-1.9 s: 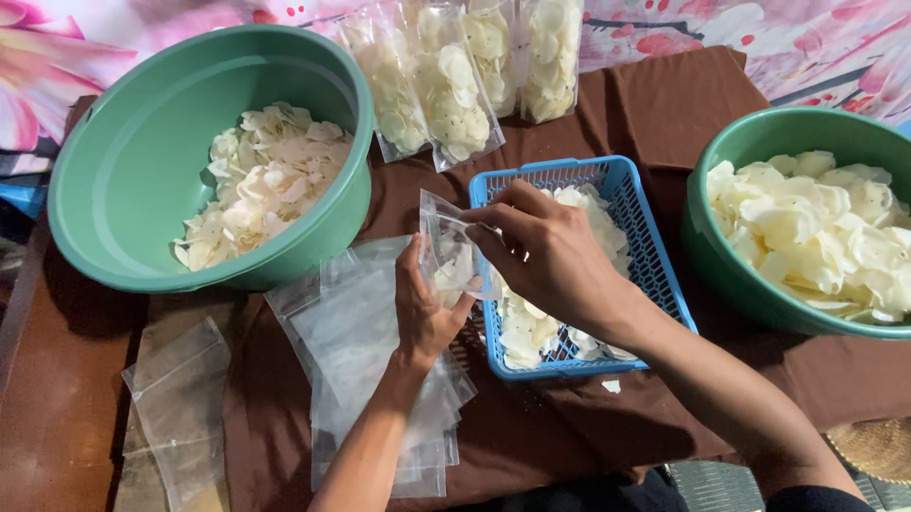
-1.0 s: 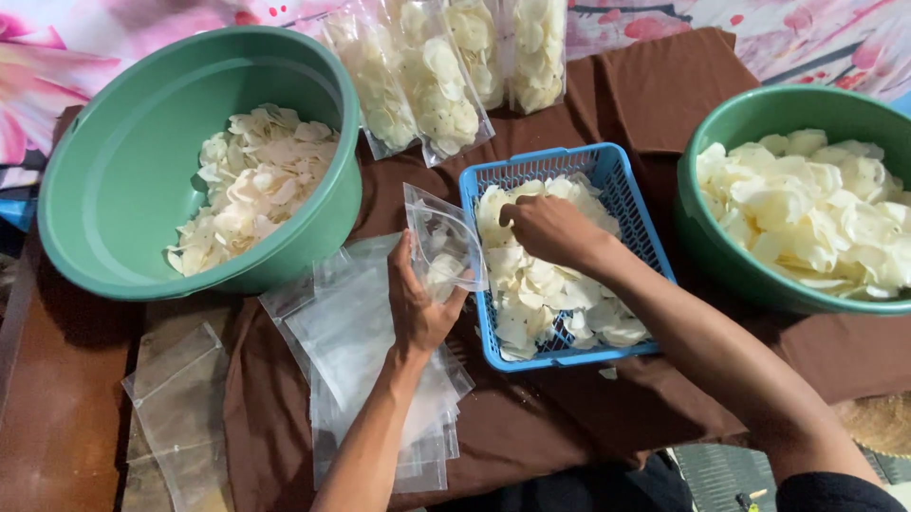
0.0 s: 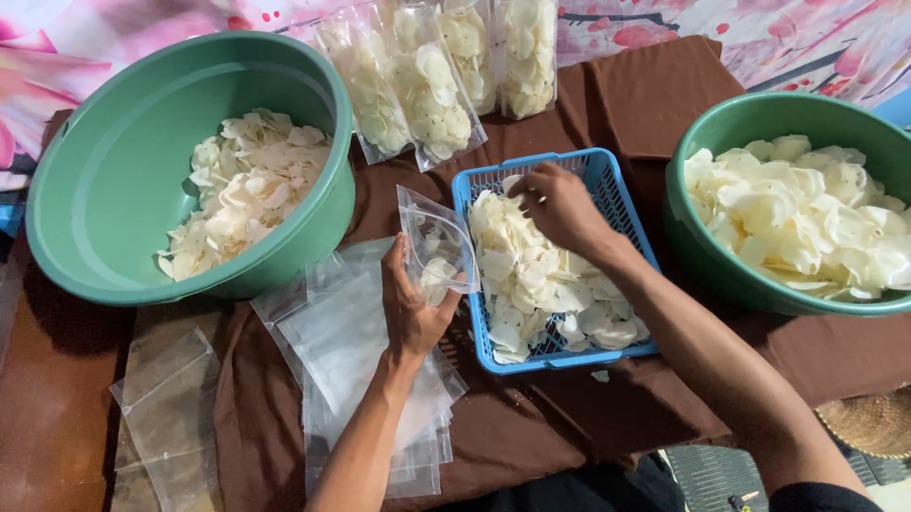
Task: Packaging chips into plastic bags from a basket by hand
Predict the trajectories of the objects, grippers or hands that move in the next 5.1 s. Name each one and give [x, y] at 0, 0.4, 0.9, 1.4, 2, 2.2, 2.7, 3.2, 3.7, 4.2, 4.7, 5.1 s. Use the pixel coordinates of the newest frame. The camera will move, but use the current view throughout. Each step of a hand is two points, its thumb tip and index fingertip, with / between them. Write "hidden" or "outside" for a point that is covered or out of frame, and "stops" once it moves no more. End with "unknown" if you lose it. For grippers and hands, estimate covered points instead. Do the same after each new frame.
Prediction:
pinch of white chips: hidden [485, 196] [469, 178] [448, 224] hidden hidden hidden hidden hidden hidden hidden hidden
right hand: [528, 198]/[514, 192] [492, 217]/[484, 194] [469, 199]/[469, 161] [468, 224]/[458, 203] [587, 244]/[587, 220] [556, 242]/[544, 223] [576, 329]/[561, 241] [541, 231]/[533, 216] [527, 225]/[526, 216] [523, 223]/[522, 219] [531, 231]/[530, 226] [523, 230]/[528, 227]

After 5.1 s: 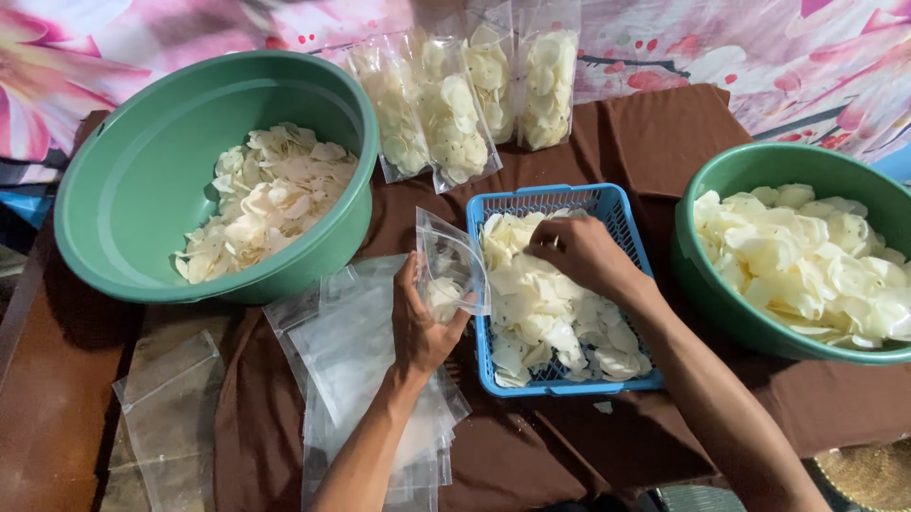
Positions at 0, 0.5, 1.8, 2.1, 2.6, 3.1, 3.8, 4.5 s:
clear zip bag partly filled with chips: [450, 270] [453, 268] [441, 280] [430, 284] [440, 262] [458, 292] [442, 265] [443, 280]
pinch of white chips: [532, 247] [503, 228] hidden hidden hidden hidden hidden hidden
left hand: [478, 298]/[417, 254] [478, 296]/[421, 252] [467, 305]/[395, 255] [469, 302]/[410, 258] [466, 299]/[390, 278] [496, 329]/[412, 256] [474, 303]/[401, 251] [488, 315]/[420, 257]
right hand: [533, 252]/[538, 249] [517, 218]/[522, 223] [504, 307]/[488, 263] [500, 277]/[488, 235] [499, 263]/[481, 218] [481, 256]/[481, 282] [517, 341]/[488, 270] [518, 242]/[517, 240]

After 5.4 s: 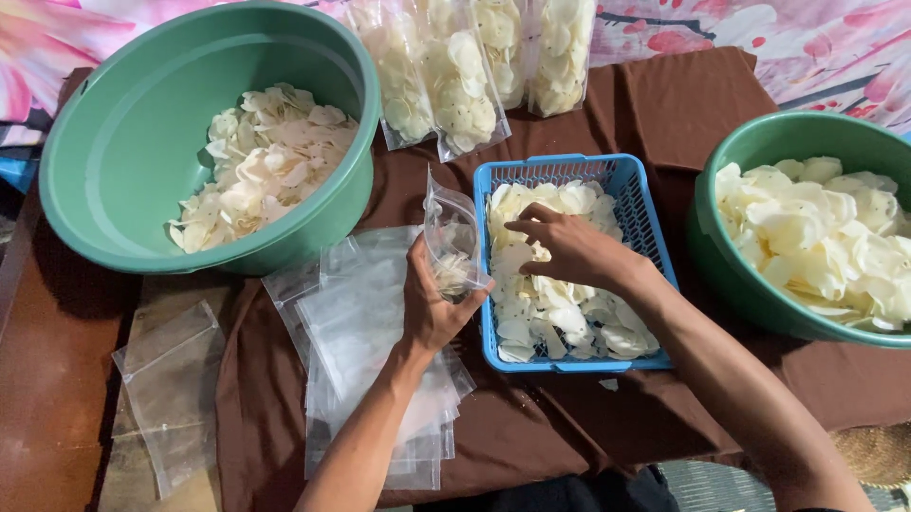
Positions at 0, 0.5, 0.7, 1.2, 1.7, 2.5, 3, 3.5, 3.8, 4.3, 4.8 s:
pinch of white chips: hidden hidden [513, 230] [492, 185] [485, 218] hidden hidden hidden hidden hidden hidden
pinch of white chips: hidden hidden hidden hidden hidden hidden hidden hidden [580, 280] [536, 199] [507, 213]
right hand: [530, 264]/[514, 231] [517, 266]/[506, 233] [522, 246]/[509, 214] [497, 231]/[496, 169] [505, 237]/[500, 198] [550, 269]/[532, 247] [586, 230]/[574, 208] [582, 294]/[574, 268] [591, 278]/[578, 275] [536, 212]/[558, 223] [505, 230]/[563, 237]

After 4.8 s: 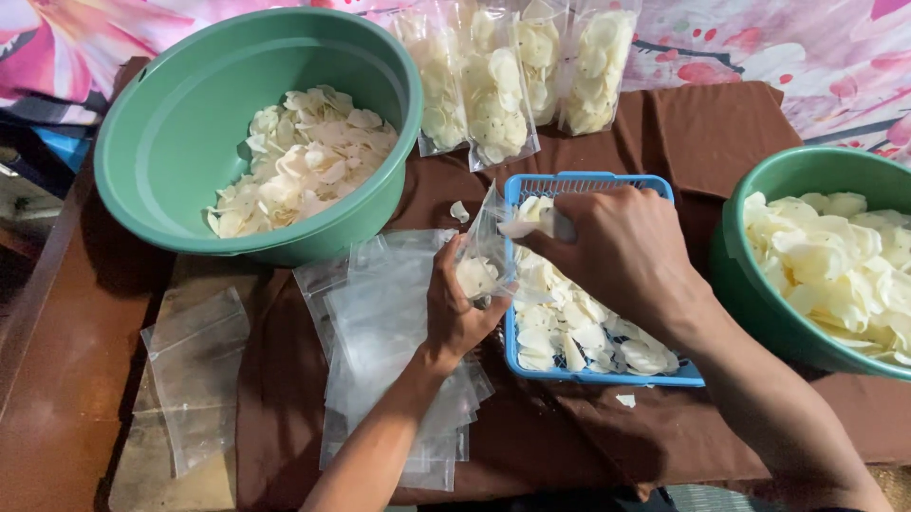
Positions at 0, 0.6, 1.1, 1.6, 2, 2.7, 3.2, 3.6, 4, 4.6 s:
pinch of white chips: hidden hidden hidden hidden hidden [575, 236] [519, 230] [490, 247] hidden hidden
right hand: [530, 237]/[586, 246] [551, 226]/[551, 188] [557, 233]/[576, 209] [572, 296]/[560, 291] [557, 223]/[564, 201] [578, 226]/[576, 218] [527, 215]/[542, 214] [501, 212]/[521, 219] [464, 200]/[506, 207] [539, 297]/[532, 250]

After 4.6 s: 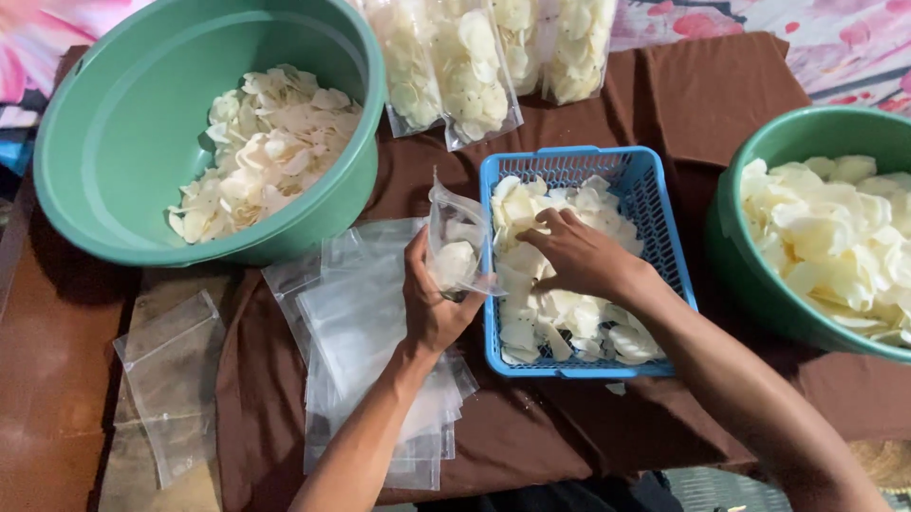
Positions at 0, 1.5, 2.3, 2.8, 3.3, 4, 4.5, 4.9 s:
pinch of white chips: hidden [603, 238] [483, 218] hidden hidden hidden hidden hidden
right hand: [533, 285]/[526, 235] [615, 258]/[631, 237] [505, 240]/[488, 227] [507, 211]/[492, 183] [514, 211]/[489, 165] [573, 228]/[567, 215] [578, 195]/[574, 187] [566, 194]/[570, 175]

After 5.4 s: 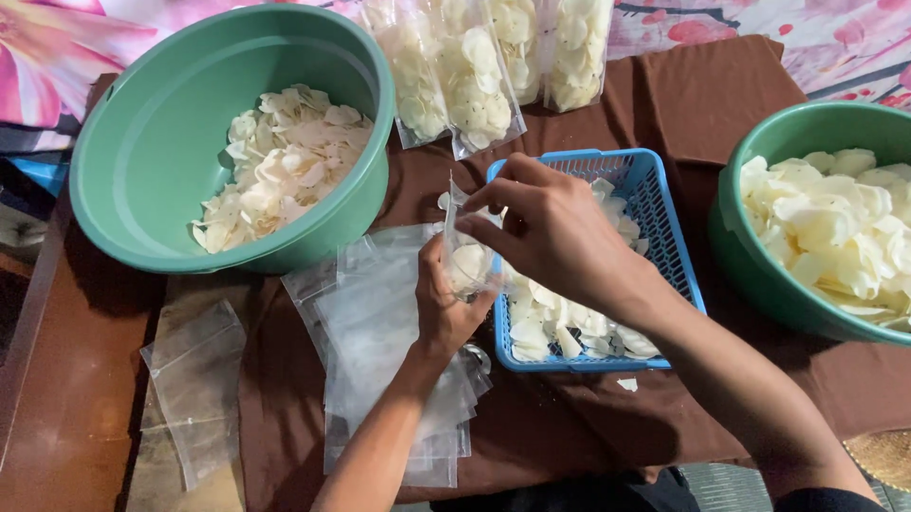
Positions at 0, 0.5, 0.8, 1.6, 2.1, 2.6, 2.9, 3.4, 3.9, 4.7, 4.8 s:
clear zip bag partly filled with chips: [468, 246] [472, 244] [468, 244] [471, 246] [468, 244] [461, 237] [447, 240] [453, 255] [475, 259] [463, 257] [450, 265]
thin white chip: hidden hidden hidden [534, 213] [475, 235] hidden hidden hidden hidden hidden hidden
left hand: [503, 277]/[450, 237] [502, 278]/[451, 237] [501, 277]/[448, 235] [504, 281]/[449, 235] [499, 275]/[430, 232] [485, 286]/[439, 238] [486, 281]/[429, 243] [486, 267]/[442, 237] [494, 263]/[453, 238] [491, 271]/[433, 247] [487, 265]/[430, 242]
right hand: [476, 217]/[477, 206] [556, 240]/[563, 219] [545, 231]/[549, 224] [544, 193]/[540, 184] [514, 191]/[513, 196] [485, 272]/[476, 192] [465, 261]/[473, 222] [565, 222]/[575, 148] [522, 296]/[525, 179] [521, 315]/[526, 198] [555, 259]/[568, 169]

